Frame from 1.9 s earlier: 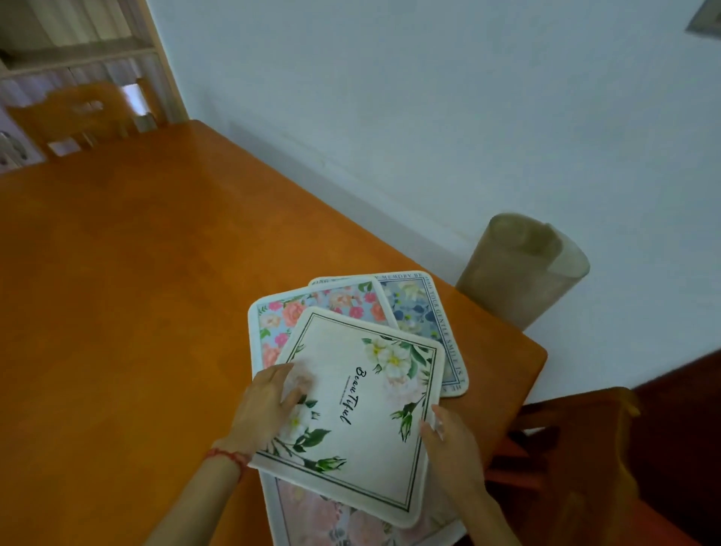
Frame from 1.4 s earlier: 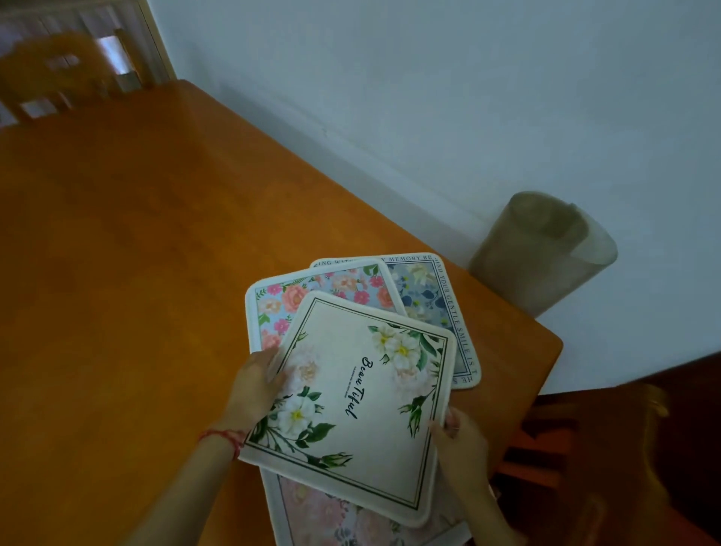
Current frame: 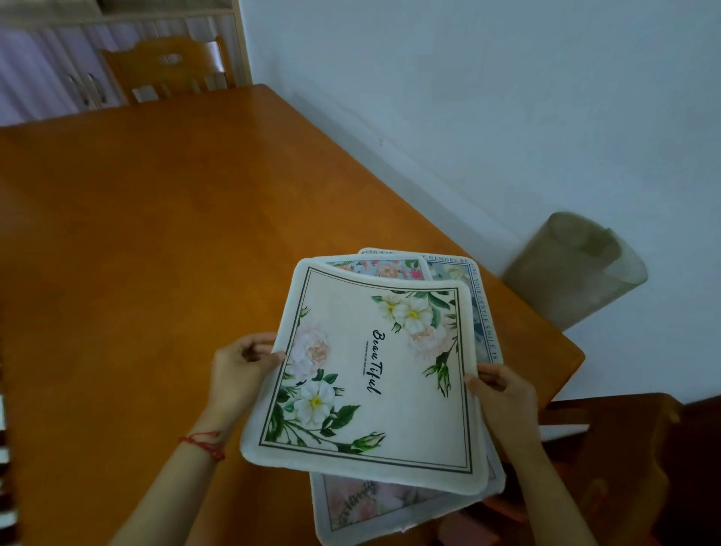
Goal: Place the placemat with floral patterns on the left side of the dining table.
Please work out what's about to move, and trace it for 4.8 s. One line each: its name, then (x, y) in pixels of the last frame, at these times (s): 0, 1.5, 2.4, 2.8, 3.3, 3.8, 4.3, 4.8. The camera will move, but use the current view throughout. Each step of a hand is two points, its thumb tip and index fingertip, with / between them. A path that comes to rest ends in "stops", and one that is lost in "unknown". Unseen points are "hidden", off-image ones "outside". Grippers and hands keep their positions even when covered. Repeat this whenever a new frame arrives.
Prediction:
white floral placemat with Beautiful lettering: (372, 366) outside outside hidden hidden hidden outside outside
left hand: (282, 353)/(279, 338) outside unknown
right hand: (465, 374)/(468, 366) outside outside outside unknown

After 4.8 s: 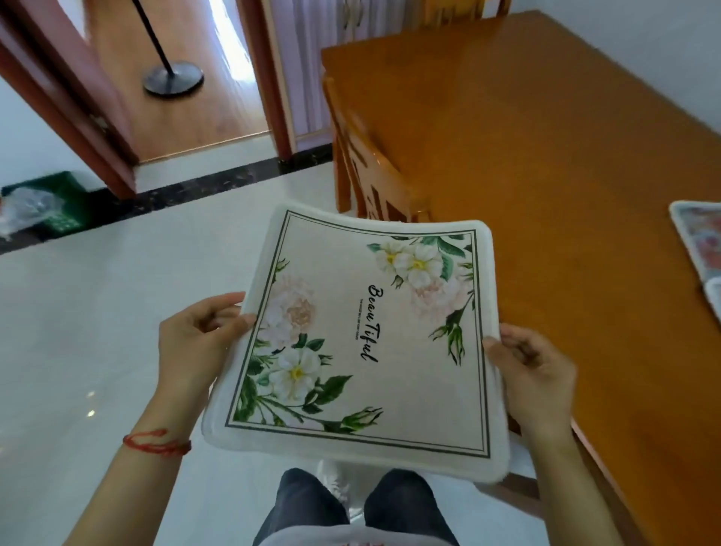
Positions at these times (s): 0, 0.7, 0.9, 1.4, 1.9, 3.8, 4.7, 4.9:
white floral placemat with Beautiful lettering: (368, 329) (542, 300) (573, 299) (599, 265) (596, 274) (586, 272) stops
left hand: (254, 315)/(248, 293) (442, 238)/(447, 217) (482, 233)/(487, 210) (536, 200)/(544, 184) (541, 222)/(547, 211) (521, 225)/(524, 222) (579, 219)/(585, 214) (573, 220)/(578, 215)
right hand: (485, 341)/(489, 330) (660, 366)/(671, 359) (691, 377)/(703, 371) (686, 350)/(697, 345) (668, 348)/(677, 342) (669, 317)/(677, 317) (620, 355)/(625, 358) (631, 352)/(632, 349)

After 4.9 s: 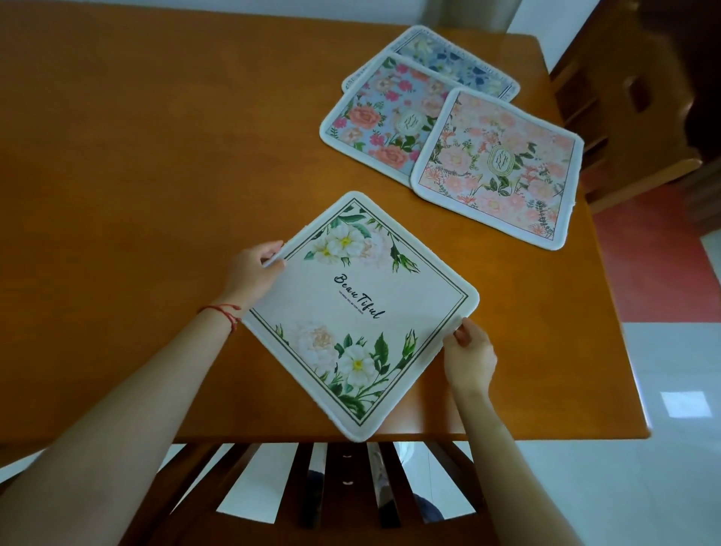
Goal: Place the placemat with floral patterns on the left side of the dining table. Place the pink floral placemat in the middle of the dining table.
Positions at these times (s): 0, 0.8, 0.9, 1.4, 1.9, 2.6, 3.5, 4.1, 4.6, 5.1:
left hand: (283, 258)/(280, 240) (269, 309)/(261, 289) (272, 303)/(266, 284) (267, 308)/(261, 288) (275, 308)/(270, 290) (271, 312)/(267, 292) (272, 311)/(264, 290) (349, 331)/(339, 295) (480, 374)/(469, 330) (709, 497)/(652, 441)
right hand: (451, 328)/(447, 318) (445, 286)/(443, 265) (444, 295)/(444, 275) (433, 293)/(435, 270) (443, 299)/(438, 275) (439, 302)/(436, 277) (436, 297)/(431, 275) (446, 329)/(462, 303) (565, 394)/(584, 364) outside

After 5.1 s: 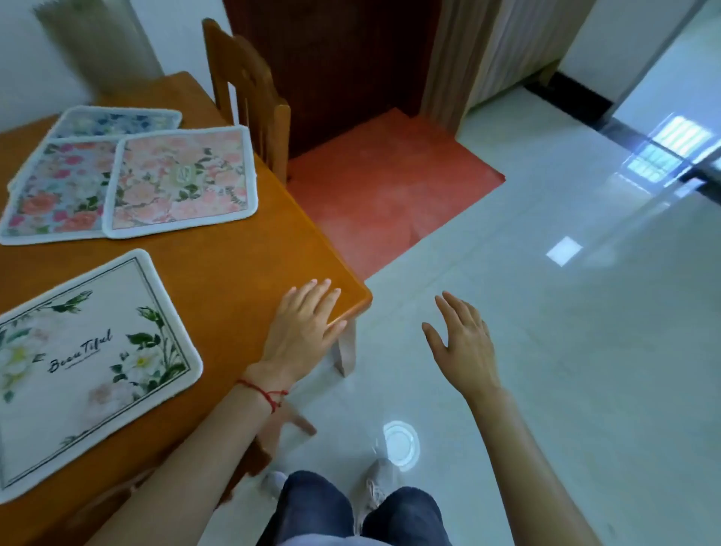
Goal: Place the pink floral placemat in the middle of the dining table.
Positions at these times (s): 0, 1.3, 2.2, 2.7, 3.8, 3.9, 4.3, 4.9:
left hand: (346, 314)/(331, 302) (451, 169)/(428, 181) (398, 79)/(379, 97) (347, 42)/(331, 69) (300, 59)/(284, 82) (293, 66)/(278, 91) (241, 92)/(237, 129) (209, 151)/(202, 180)
right hand: (425, 322)/(436, 306) (546, 181)/(550, 190) (458, 72)/(457, 70) (391, 28)/(389, 30) (291, 20)/(274, 26) (282, 24)/(264, 30) (233, 42)/(215, 46) (188, 83)/(176, 94)

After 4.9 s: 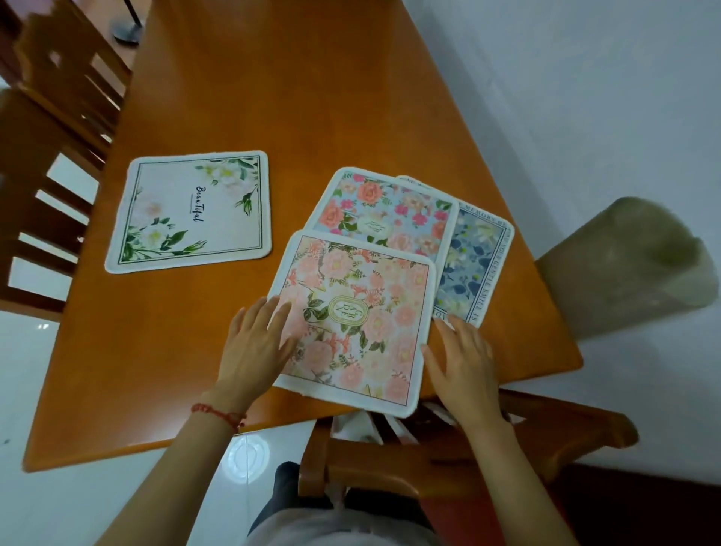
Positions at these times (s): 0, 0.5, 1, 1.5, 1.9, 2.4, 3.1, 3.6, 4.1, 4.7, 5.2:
pink floral placemat: (348, 312) (348, 312) (349, 316) (350, 318) (350, 309) (336, 282) (301, 310) (204, 377) outside outside outside
left hand: (297, 337)/(282, 319) (286, 312)/(272, 295) (288, 295)/(277, 290) (274, 301)/(273, 295) (273, 290)/(273, 277) (249, 265)/(244, 248) (179, 331)/(168, 313) (26, 486)/(4, 475) outside unknown
right hand: (425, 343)/(436, 326) (411, 321)/(424, 301) (413, 322)/(418, 319) (418, 331)/(420, 331) (424, 311)/(427, 306) (421, 281)/(426, 274) (396, 277)/(397, 265) (303, 309)/(302, 292) (18, 491)/(2, 481) outside outside

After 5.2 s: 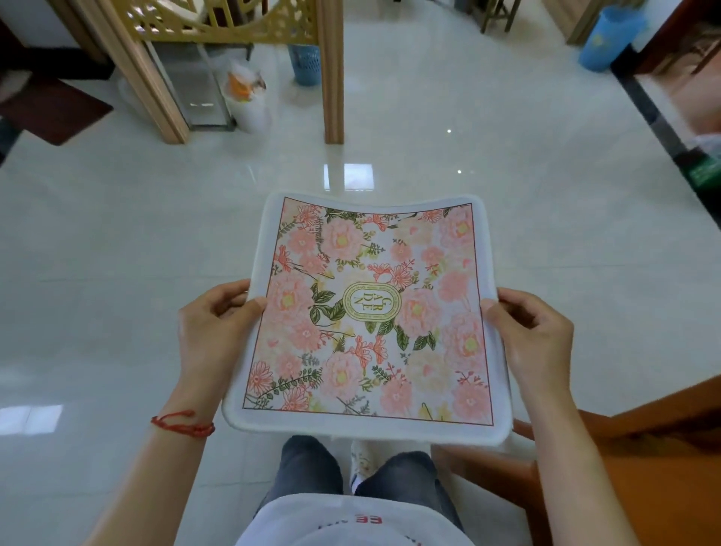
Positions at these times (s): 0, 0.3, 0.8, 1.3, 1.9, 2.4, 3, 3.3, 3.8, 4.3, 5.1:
pink floral placemat: (371, 303) (384, 245) (407, 154) (515, 128) (626, 140) (693, 134) outside outside outside outside outside
left hand: (264, 296)/(254, 280) (291, 234)/(283, 220) (336, 131)/(334, 118) (458, 95)/(459, 83) (586, 95)/(590, 86) (661, 89)/(665, 82) outside outside outside outside outside
right hand: (488, 300)/(488, 291) (486, 251)/(489, 243) (489, 179)/(492, 170) (586, 163)/(597, 157) (687, 190)/(698, 195) outside outside outside outside outside outside

